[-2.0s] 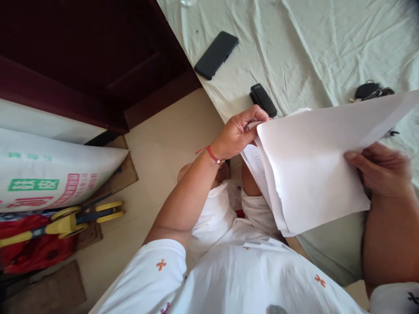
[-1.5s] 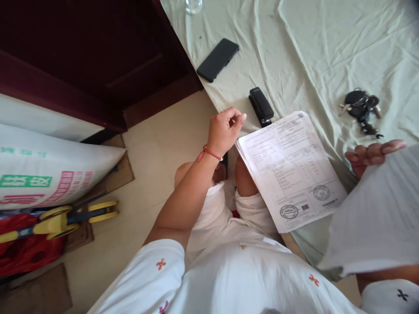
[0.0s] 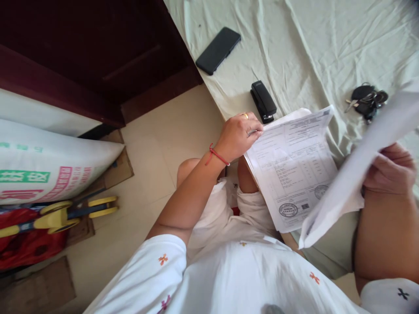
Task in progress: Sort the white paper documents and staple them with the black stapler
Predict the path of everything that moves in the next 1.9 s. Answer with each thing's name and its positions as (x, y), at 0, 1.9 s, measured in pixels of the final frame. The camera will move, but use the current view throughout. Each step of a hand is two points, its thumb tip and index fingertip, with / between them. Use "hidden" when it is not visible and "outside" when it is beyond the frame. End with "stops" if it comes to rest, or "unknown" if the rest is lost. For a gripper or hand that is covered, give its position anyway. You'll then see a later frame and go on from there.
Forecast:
left hand: (264, 130)/(262, 136) (290, 118)/(311, 140)
right hand: (359, 153)/(369, 143) (339, 158)/(344, 148)

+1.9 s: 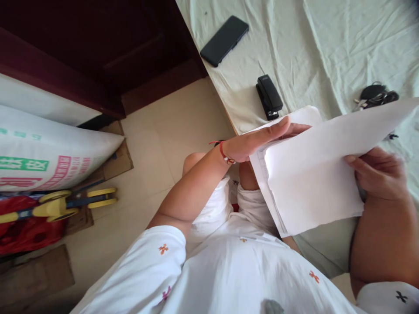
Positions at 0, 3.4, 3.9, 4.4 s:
stack of white paper documents: (311, 174) (321, 191) (318, 172) (315, 169)
left hand: (300, 113)/(318, 138) (300, 156)/(284, 152) (272, 124)/(264, 134) (282, 130)/(267, 137)

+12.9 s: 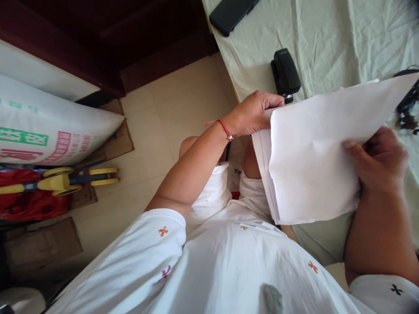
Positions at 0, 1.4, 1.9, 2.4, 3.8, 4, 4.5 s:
stack of white paper documents: (316, 157) (313, 166) (311, 167) (318, 162) (315, 158) (315, 158) (313, 168)
left hand: (290, 120)/(276, 123) (267, 119)/(270, 120) (273, 117)/(268, 120) (271, 114)/(267, 116) (276, 110)/(265, 120) (272, 112)/(265, 122) (268, 115)/(265, 123)

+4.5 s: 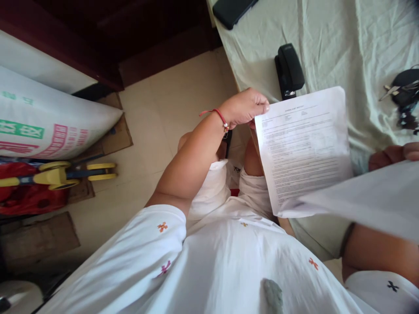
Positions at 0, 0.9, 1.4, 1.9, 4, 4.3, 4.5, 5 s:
stack of white paper documents: (314, 166) (322, 154) (322, 149) (319, 148) (310, 153) (309, 153) (310, 159) (308, 159)
left hand: (270, 112)/(267, 120) (263, 111)/(269, 114) (270, 108)/(269, 117) (266, 104)/(266, 116) (259, 108)/(264, 101) (249, 105)/(249, 107) (264, 135)/(247, 133) (269, 142)/(249, 138)

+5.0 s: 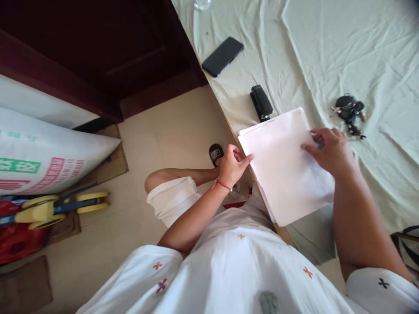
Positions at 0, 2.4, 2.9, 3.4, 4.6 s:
stack of white paper documents: (288, 166) (298, 146) (308, 133) (317, 155) (301, 175)
left hand: (254, 155)/(238, 153) (260, 162)/(265, 162) (261, 159)/(260, 154) (260, 141)/(259, 129) (250, 166)/(252, 174)
right hand: (303, 146)/(308, 134) (367, 184)/(324, 169) (328, 178)/(342, 165) (332, 177)/(338, 171) (324, 199)/(329, 191)

